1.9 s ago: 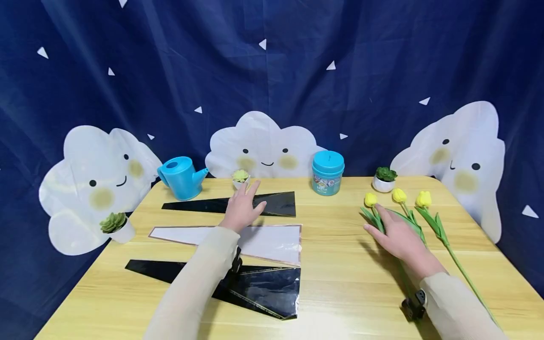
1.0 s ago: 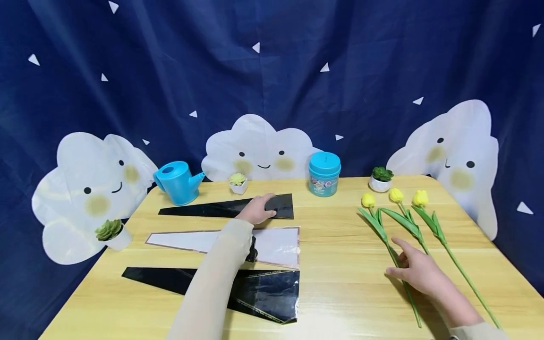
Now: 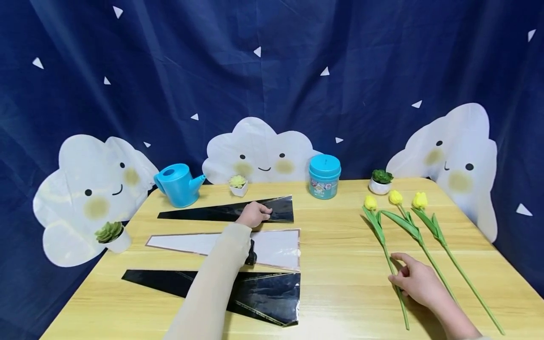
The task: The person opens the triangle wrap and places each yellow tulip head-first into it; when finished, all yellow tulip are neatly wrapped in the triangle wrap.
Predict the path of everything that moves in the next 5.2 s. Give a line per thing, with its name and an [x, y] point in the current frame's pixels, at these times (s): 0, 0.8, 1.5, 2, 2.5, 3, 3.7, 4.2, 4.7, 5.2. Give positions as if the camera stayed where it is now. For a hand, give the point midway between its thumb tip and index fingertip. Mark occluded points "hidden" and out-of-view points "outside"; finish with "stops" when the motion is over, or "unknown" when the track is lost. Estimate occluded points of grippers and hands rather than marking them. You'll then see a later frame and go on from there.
yellow tulip: [384, 245] [384, 244] [395, 222] [396, 198] [382, 193] [363, 196] [352, 200] [350, 205] [335, 204] [327, 206]
right hand: [390, 269] [394, 272] [392, 252] [375, 223] [353, 205] [330, 201] [316, 205] [316, 211] [303, 210] [295, 216]

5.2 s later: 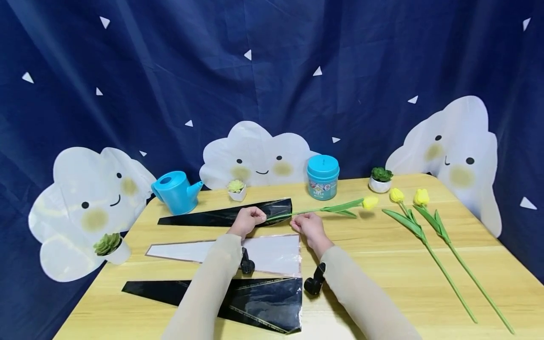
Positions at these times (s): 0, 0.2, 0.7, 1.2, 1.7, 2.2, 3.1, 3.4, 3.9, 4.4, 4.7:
yellow tulip: [323, 210] [319, 213] [319, 209] [320, 209] [321, 209] [322, 213] [312, 215] [310, 215] [304, 217] stops
right hand: [294, 219] [294, 220] [306, 210] [316, 203] [317, 211] [320, 213] [309, 216] [304, 216] [300, 215] [313, 215] [320, 220]

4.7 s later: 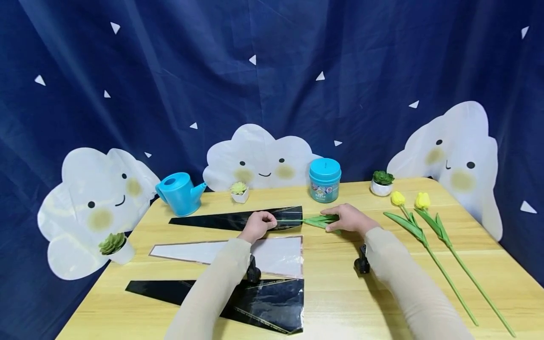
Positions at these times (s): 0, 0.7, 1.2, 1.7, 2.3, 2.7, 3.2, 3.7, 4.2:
yellow tulip: [305, 221] [301, 220] [297, 219] [288, 220] [281, 218] [281, 219] [276, 217] [269, 219] [268, 220]
right hand: [322, 222] [322, 220] [316, 219] [308, 219] [319, 216] [322, 218] [316, 218] [305, 219] [313, 219]

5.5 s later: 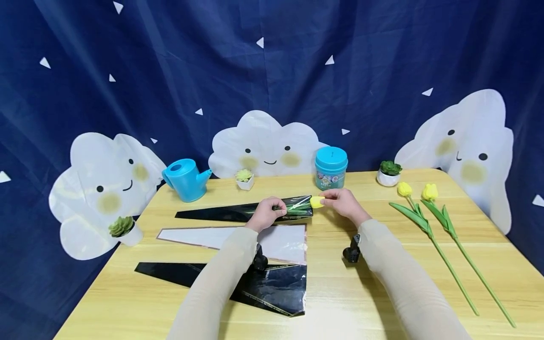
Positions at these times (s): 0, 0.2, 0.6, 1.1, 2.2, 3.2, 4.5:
yellow tulip: [272, 210] [272, 210] [271, 211] [266, 210] [257, 208] stops
left hand: [284, 213] [285, 211] [283, 206] [288, 208] [287, 209] [273, 206] [261, 248]
right hand: [320, 200] [320, 199] [320, 204] [313, 206] [304, 209] [361, 208] [446, 265]

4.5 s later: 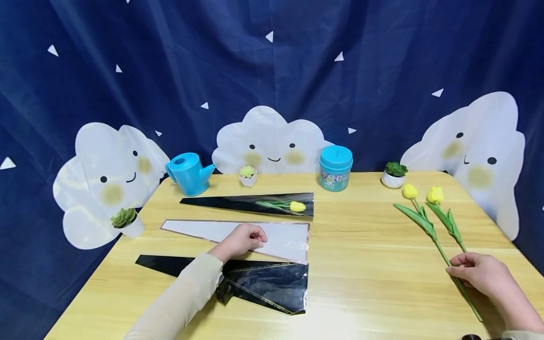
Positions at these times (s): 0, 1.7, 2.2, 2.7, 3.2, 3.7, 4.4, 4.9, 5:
yellow tulip: [435, 239] [431, 239] [425, 223] [419, 209] [398, 211] [375, 212] [348, 227] [338, 235] [338, 236]
right hand: [450, 268] [440, 263] [427, 252] [401, 236] [374, 229] [349, 227] [320, 232] [310, 244] [310, 244]

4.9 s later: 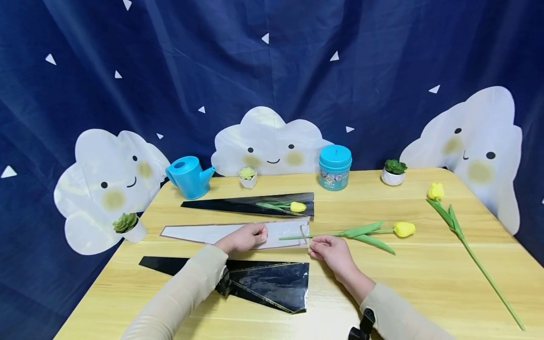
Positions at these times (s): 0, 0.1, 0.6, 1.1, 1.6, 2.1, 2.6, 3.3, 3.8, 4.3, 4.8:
yellow tulip: [338, 234] [338, 236] [338, 235] [340, 236] [341, 235] [339, 235] [325, 235] [316, 237] [305, 239] [294, 240] [293, 239]
right hand: [311, 244] [311, 244] [320, 228] [343, 225] [356, 237] [353, 235] [338, 234] [332, 234] [318, 236] [307, 239] [316, 232]

